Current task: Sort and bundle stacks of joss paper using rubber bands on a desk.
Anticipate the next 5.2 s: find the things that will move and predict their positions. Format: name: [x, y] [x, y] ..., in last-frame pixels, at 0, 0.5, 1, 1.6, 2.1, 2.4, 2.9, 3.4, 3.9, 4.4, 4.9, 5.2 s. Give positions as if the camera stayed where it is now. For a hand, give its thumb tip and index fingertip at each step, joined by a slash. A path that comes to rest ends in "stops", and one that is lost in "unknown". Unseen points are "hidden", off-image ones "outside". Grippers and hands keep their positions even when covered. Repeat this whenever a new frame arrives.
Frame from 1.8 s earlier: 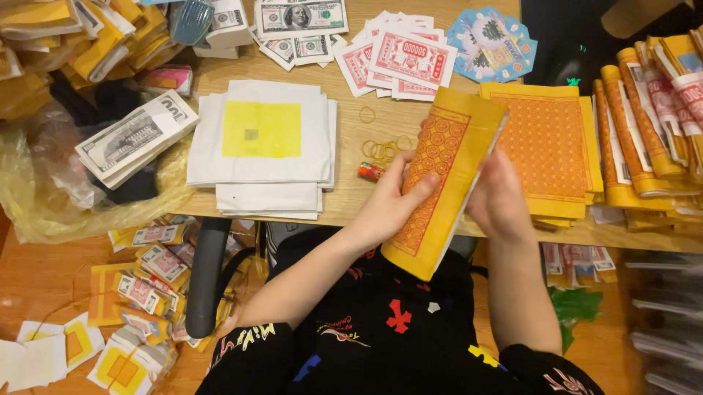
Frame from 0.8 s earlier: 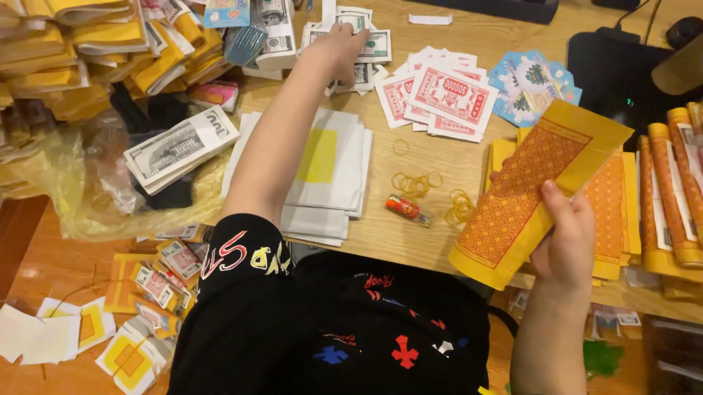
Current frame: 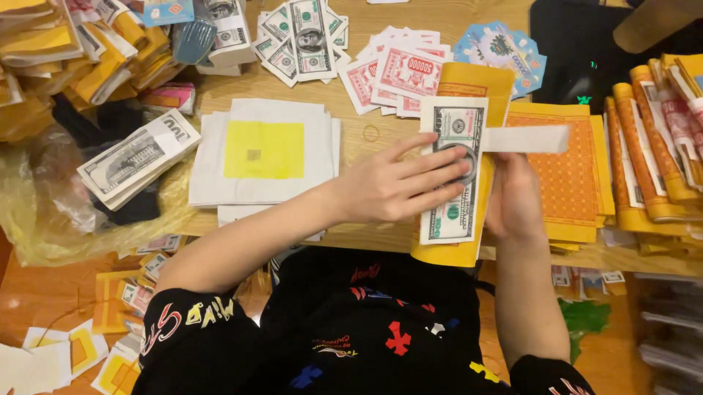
orange patterned joss paper stack: [461, 165] [449, 168] [446, 153] [372, 162] [355, 151] [360, 144] [337, 162] [336, 160] [338, 167] [364, 169] [363, 168] [365, 145]
imitation dollar notes with white strip: [454, 172] [452, 180] [445, 165] [375, 165] [355, 160] [354, 161] [331, 167] [330, 164] [332, 171] [360, 181] [362, 178] [364, 190]
blue joss note: hidden hidden hidden [506, 54] [493, 7] [393, 117] hidden hidden hidden hidden hidden hidden
red and white joss note: [409, 72] [409, 72] [409, 72] [409, 72] [409, 72] [409, 72] [409, 72] [412, 60] [435, 28] [376, 163] [390, 161] [415, 164]
left hand: [443, 189]/[465, 188] [443, 202]/[445, 195] [420, 167]/[402, 122] [366, 159]/[366, 138] [350, 151]/[352, 135] [358, 148]/[360, 126] [329, 161]/[331, 143] [322, 159]/[320, 152] [325, 163]/[324, 148] [361, 156]/[363, 129] [345, 148]/[350, 121] [376, 189]/[354, 156]
right hand: [496, 137]/[477, 120] [474, 144]/[466, 113] [454, 138]/[461, 112] [496, 77]/[503, 43] [504, 33]/[505, 40] [403, 150]/[389, 152] [399, 94]/[386, 77] [421, 87]/[408, 58] [447, 44]/[445, 14] [412, 187]/[376, 173] [419, 195]/[385, 177] [420, 185]/[428, 152]

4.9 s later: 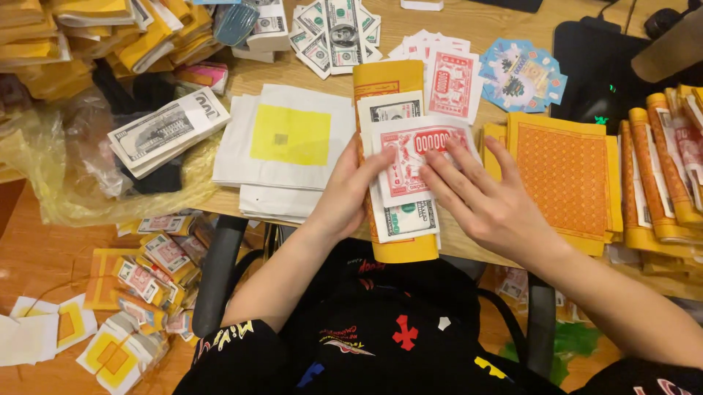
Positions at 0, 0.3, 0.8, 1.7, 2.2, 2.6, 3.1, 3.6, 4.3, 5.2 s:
orange patterned joss paper stack: [395, 161] [401, 139] [388, 146] [364, 162] [372, 174] [388, 185] [408, 202] [427, 173] [414, 154] [440, 116]
imitation dollar notes with white strip: [400, 168] [403, 178] [398, 170] [367, 176] [374, 187] [388, 197] [406, 214] [423, 195] hidden [432, 137]
red and white joss note: [424, 157] [448, 162] [413, 167] [376, 176] [382, 184] [397, 192] [414, 208] [428, 194] hidden [437, 134]
left hand: [383, 140]/[385, 116] [407, 182]/[389, 149] [398, 173]/[376, 136] [354, 158]/[357, 145] [361, 163]/[368, 153] [382, 172]/[389, 162] [408, 179]/[413, 173] [418, 182]/[410, 162] [434, 174]/[451, 182] [407, 118]/[417, 111]
right hand: [451, 190]/[421, 170] [451, 181]/[461, 151] [427, 180]/[434, 128] [441, 187]/[442, 171] [459, 192]/[457, 190] [461, 173]/[459, 169] [453, 198]/[445, 201] [442, 191]/[458, 149] [445, 156]/[450, 141] [444, 127]/[447, 115]

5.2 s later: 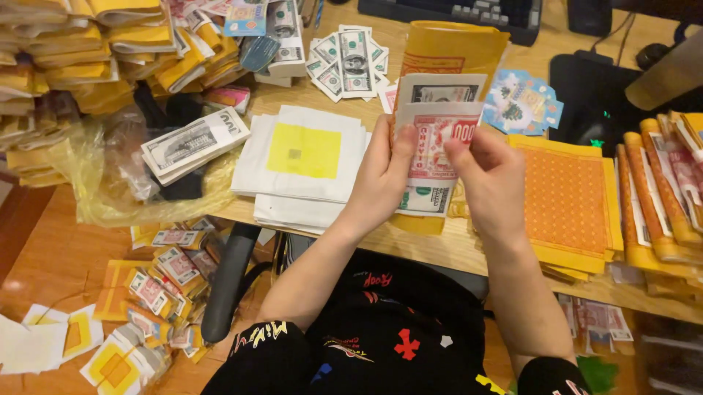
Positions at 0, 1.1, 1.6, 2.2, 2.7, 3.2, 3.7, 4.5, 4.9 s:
orange patterned joss paper stack: [439, 126] [65, 303] hidden hidden hidden hidden hidden hidden hidden
imitation dollar notes with white strip: [433, 145] [62, 299] hidden hidden hidden hidden hidden hidden hidden
red and white joss note: [437, 143] [60, 294] hidden hidden hidden hidden hidden hidden hidden
white joss paper with yellow square: [303, 153] [303, 153] [303, 153] [314, 137] [319, 138] [402, 160] [441, 169] [513, 187] [541, 179]
orange patterned joss paper stack: [558, 201] [558, 201] [558, 201] [558, 201] [560, 199] [617, 195] [491, 175] [534, 178] [552, 164]
left hand: [409, 125]/[419, 121] [0, 300]/[11, 309] [265, 179]/[268, 164] [297, 147]/[311, 133] [281, 125]/[280, 110] [373, 154]/[380, 143] [455, 188]/[459, 167] [493, 262]/[497, 202] [450, 197]/[458, 177]

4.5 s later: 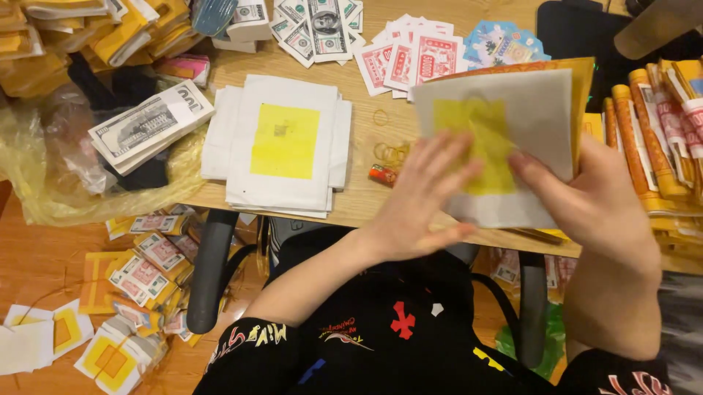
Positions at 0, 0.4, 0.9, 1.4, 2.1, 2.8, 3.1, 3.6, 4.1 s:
white joss paper with yellow square: [494, 148] [523, 137] [497, 152] [473, 166] hidden hidden hidden hidden hidden
orange patterned joss paper stack: [516, 137] [535, 121] [559, 248] [445, 159] [509, 147] [510, 151] [504, 130] [484, 123] [402, 124]
imitation dollar notes: [327, 24] [327, 24] [327, 24] [327, 24] [327, 24] [326, 27] [399, 44] [477, 131] [401, 128]
left hand: [475, 228]/[478, 165] [430, 162]/[437, 141] [399, 238]/[452, 190] [434, 161]/[423, 138] [355, 40]/[362, 41] [321, 20]/[320, 15] [386, 28]/[386, 37] [453, 135]/[452, 126] [394, 136]/[397, 121]
right hand: [519, 161]/[521, 143] [590, 149]/[597, 106] [611, 220]/[562, 197] [509, 159]/[473, 116] [511, 139]/[502, 119] [509, 142]/[499, 126] [514, 122]/[539, 92] [504, 106]/[522, 76] [528, 30]/[516, 35]

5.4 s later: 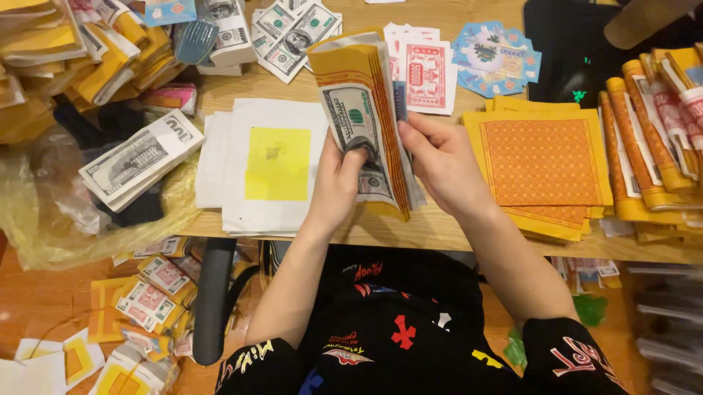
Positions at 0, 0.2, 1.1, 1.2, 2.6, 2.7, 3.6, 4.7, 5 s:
white joss paper with yellow square: [390, 110] [363, 97] hidden hidden [341, 120] [340, 113] hidden hidden hidden
orange patterned joss paper stack: [362, 123] [345, 122] [313, 136] [329, 140] [351, 154] [357, 149] [351, 173] [392, 197] [389, 195]
imitation dollar notes: [357, 140] [339, 142] [307, 144] [326, 145] [360, 176] [362, 173] [357, 188] [393, 212] [391, 208]
blue joss note: [400, 101] [380, 110] hidden hidden [397, 141] [398, 136] hidden hidden hidden
red and white joss note: [426, 76] [426, 76] [453, 38] [463, 45] [385, 187] [384, 189] [374, 192] [405, 212] [402, 208]
yellow rubber band: hidden hidden hidden hidden hidden hidden [433, 170] [427, 185] [423, 183]
left hand: [363, 146]/[363, 126] [347, 149]/[348, 127] [309, 153]/[309, 130] [321, 150]/[323, 125] [360, 186]/[350, 167] [363, 181]/[352, 157] [351, 171]/[346, 150] [392, 190]/[390, 177] [389, 184]/[387, 173]
right hand: [391, 119]/[379, 98] [383, 129]/[369, 114] [453, 25]/[448, 45] [470, 40]/[466, 36] [415, 175]/[414, 131] [410, 181]/[407, 136] [431, 186]/[433, 162] [423, 185]/[418, 192] [421, 183]/[414, 191]

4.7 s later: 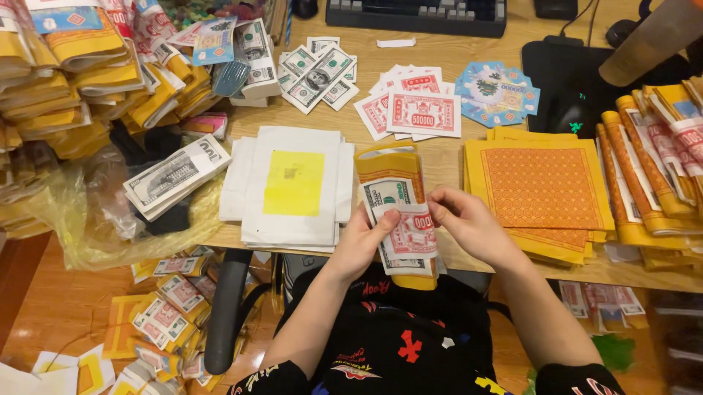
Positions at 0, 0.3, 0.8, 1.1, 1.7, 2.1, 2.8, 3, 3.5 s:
orange patterned joss paper stack: [398, 215] [395, 212] [398, 223] [391, 213] [407, 169] [405, 202] [402, 154] [397, 157] [404, 157]
imitation dollar notes: [397, 226] [395, 222] [395, 231] [391, 223] hidden hidden [398, 167] [393, 170] [400, 166]
red and white joss note: [411, 230] [408, 227] [407, 239] [401, 231] [411, 199] [418, 173] [406, 181] [401, 185] [407, 179]
yellow rubber band: [431, 205] [427, 204] [439, 197] [446, 195] [438, 198] [414, 193] [413, 169] [412, 171] hidden
left hand: [398, 207]/[396, 196] [394, 203]/[393, 193] [397, 214]/[393, 195] [390, 207]/[383, 184] [440, 203]/[427, 195] [378, 228]/[407, 190] [380, 148]/[385, 148] [379, 153]/[382, 155] [366, 158]/[385, 143]
right hand: [428, 206]/[423, 212] [425, 204]/[419, 211] [438, 212]/[444, 228] [455, 203]/[443, 176] [439, 192]/[441, 188] [425, 192]/[420, 186] [415, 174]/[409, 174] [428, 166]/[419, 154] [407, 178]/[405, 180]

